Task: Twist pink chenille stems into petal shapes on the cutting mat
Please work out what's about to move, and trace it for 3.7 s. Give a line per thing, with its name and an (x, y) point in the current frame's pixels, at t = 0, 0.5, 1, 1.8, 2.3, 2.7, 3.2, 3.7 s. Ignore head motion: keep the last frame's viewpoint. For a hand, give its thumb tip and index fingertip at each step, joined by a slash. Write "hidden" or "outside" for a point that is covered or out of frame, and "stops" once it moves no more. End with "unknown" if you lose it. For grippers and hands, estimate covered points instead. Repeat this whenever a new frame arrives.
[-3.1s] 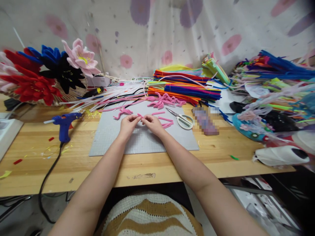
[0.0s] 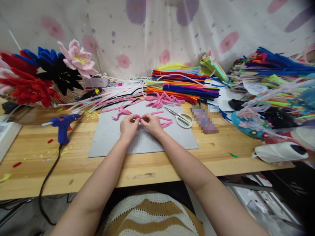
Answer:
pink chenille stem petal: (139, 117) (139, 118) (138, 120) (139, 119) (140, 119) (139, 119) (141, 118) (146, 120)
left hand: (139, 118)/(139, 117) (139, 118)/(138, 117) (140, 115)/(137, 118) (143, 116)/(140, 120) (145, 116)/(143, 120) (137, 113)/(135, 118) (142, 115)/(141, 122) (147, 124)/(144, 127)
right hand: (141, 120)/(140, 120) (140, 120)/(141, 120) (139, 123)/(140, 124) (140, 123)/(141, 125) (140, 121)/(142, 124) (144, 118)/(145, 122) (142, 116)/(143, 117) (144, 117)/(148, 119)

